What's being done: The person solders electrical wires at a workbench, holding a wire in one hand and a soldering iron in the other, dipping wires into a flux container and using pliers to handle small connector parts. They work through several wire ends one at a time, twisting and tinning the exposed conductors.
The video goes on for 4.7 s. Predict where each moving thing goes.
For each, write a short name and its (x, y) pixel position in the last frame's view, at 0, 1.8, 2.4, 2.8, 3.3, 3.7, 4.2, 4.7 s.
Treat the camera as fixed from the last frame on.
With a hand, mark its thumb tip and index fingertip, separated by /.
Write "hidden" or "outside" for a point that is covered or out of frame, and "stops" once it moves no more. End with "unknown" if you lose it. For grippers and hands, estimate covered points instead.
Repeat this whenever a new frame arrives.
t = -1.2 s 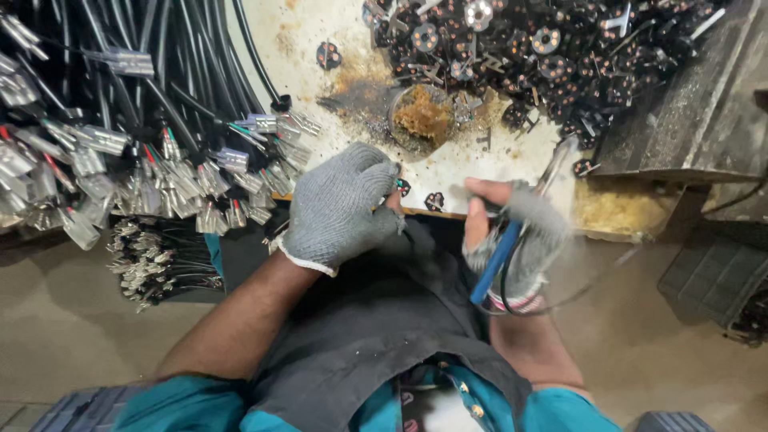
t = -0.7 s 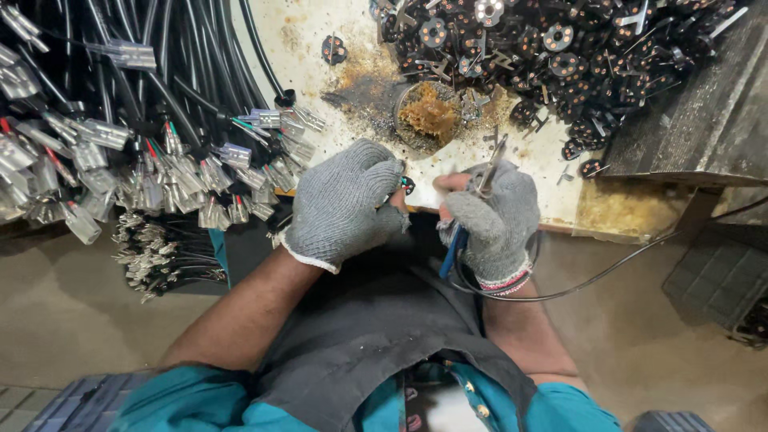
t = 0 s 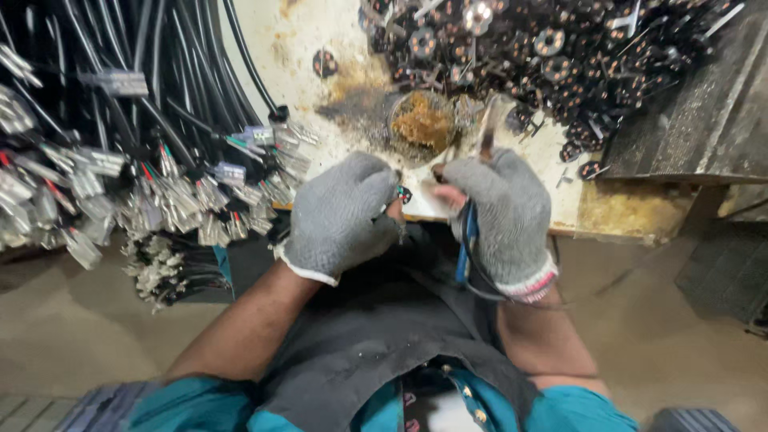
blue-handled soldering iron: (476, 192) (473, 207) (464, 210) (467, 209) (509, 250) (492, 238) (498, 238) (491, 221)
black cable with red and green wires: hidden hidden outside (304, 127) (401, 254) (408, 251) (412, 247) (393, 220)
left hand: (396, 200)/(393, 187) outside (180, 50)/(151, 37) (197, 193)/(181, 167) (367, 277)/(375, 253) (405, 262)/(403, 252) (408, 262)/(408, 248) (400, 229)/(395, 221)
right hand: (440, 191)/(448, 176) (458, 170)/(457, 167) (421, 193)/(429, 177) (423, 201)/(436, 177) (432, 252)/(438, 242) (421, 256)/(433, 244) (432, 245)/(455, 220) (422, 219)/(442, 211)

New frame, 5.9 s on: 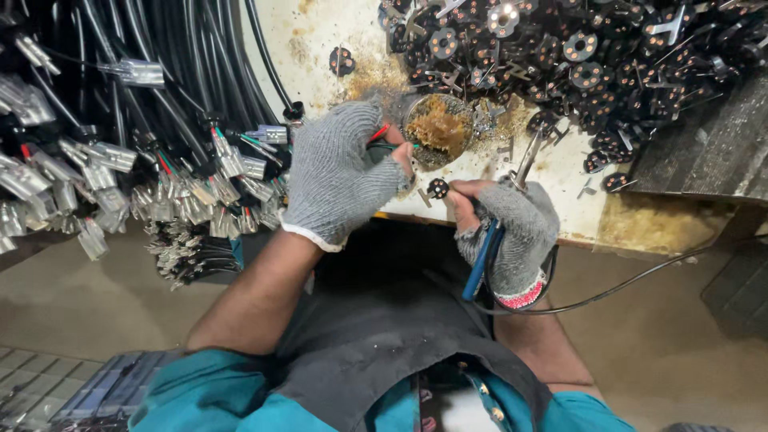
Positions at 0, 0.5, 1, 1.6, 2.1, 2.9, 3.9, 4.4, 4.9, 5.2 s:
blue-handled soldering iron: (504, 214) (475, 220) (483, 263) (473, 267) (466, 266) (483, 271) (486, 268) (506, 229) (488, 230) (501, 227)
black cable with red and green wires: (379, 139) (373, 178) (405, 209) (411, 206) (412, 205) (414, 204) (415, 204) (416, 203) (417, 208) (416, 211)
left hand: (411, 152)/(388, 145) (405, 183)/(389, 176) (415, 219)/(410, 206) (419, 219)/(409, 202) (417, 215)/(407, 199) (419, 215)/(406, 199) (420, 216)/(409, 196) (420, 215)/(410, 198) (418, 214)/(408, 199) (423, 219)/(408, 200)
right hand: (455, 192)/(460, 187) (425, 208)/(443, 207) (467, 247)/(477, 240) (450, 246)/(456, 247) (445, 247)/(451, 252) (457, 247)/(459, 243) (462, 250)/(466, 234) (475, 214)/(494, 204) (430, 208)/(450, 201) (429, 216)/(442, 208)

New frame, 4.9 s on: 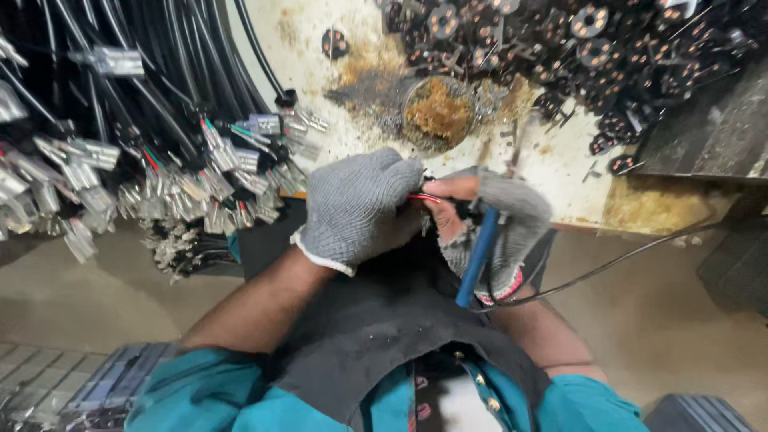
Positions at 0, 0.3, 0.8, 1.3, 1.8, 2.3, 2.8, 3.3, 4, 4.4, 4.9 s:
blue-handled soldering iron: (491, 218) (503, 214) (506, 219) (512, 228) (542, 204) (529, 207) (517, 207) (498, 226) (469, 213) (472, 219) (475, 259)
black cable with red and green wires: (418, 197) (416, 199) (415, 201) (419, 223) (368, 137) (373, 126) (368, 133) (403, 225) (394, 197) (403, 190) (407, 190)
round black connector disc: (427, 182) (427, 182) (427, 182) (416, 174) (372, 80) (375, 69) (372, 74) (440, 198) (414, 185) stops
left hand: (418, 203)/(408, 188) (423, 208)/(408, 189) (428, 209)/(412, 186) (420, 239)/(416, 223) (396, 152)/(374, 152) (404, 132)/(381, 129) (398, 141)/(374, 143) (414, 254)/(404, 243) (400, 207)/(395, 190) (405, 201)/(397, 187) (407, 203)/(400, 186)
right hand: (431, 197)/(452, 189) (429, 205)/(442, 196) (430, 202)/(441, 201) (443, 225)/(449, 218) (475, 186)/(520, 177) (459, 176)/(477, 181) (454, 184)/(467, 180) (435, 205)/(443, 189) (420, 196)/(427, 181) (417, 218)/(434, 180) (446, 242)/(451, 227)

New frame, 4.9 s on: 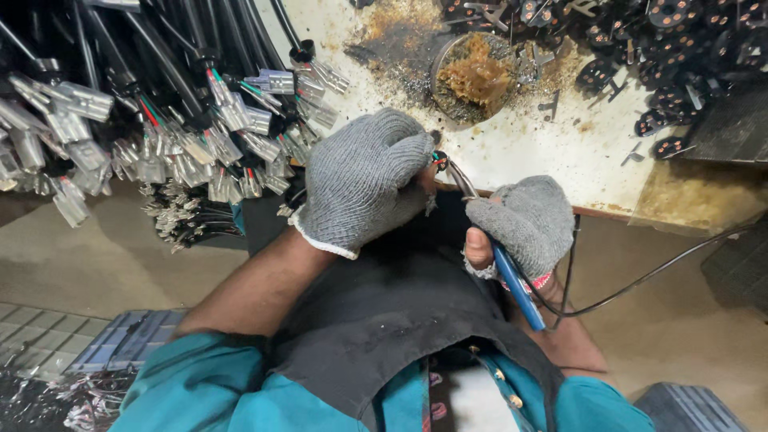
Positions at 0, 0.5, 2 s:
blue-handled soldering iron: (494, 244) (475, 244) (476, 243)
right hand: (465, 224)/(470, 208) (459, 234)/(455, 227) (457, 233)/(466, 240)

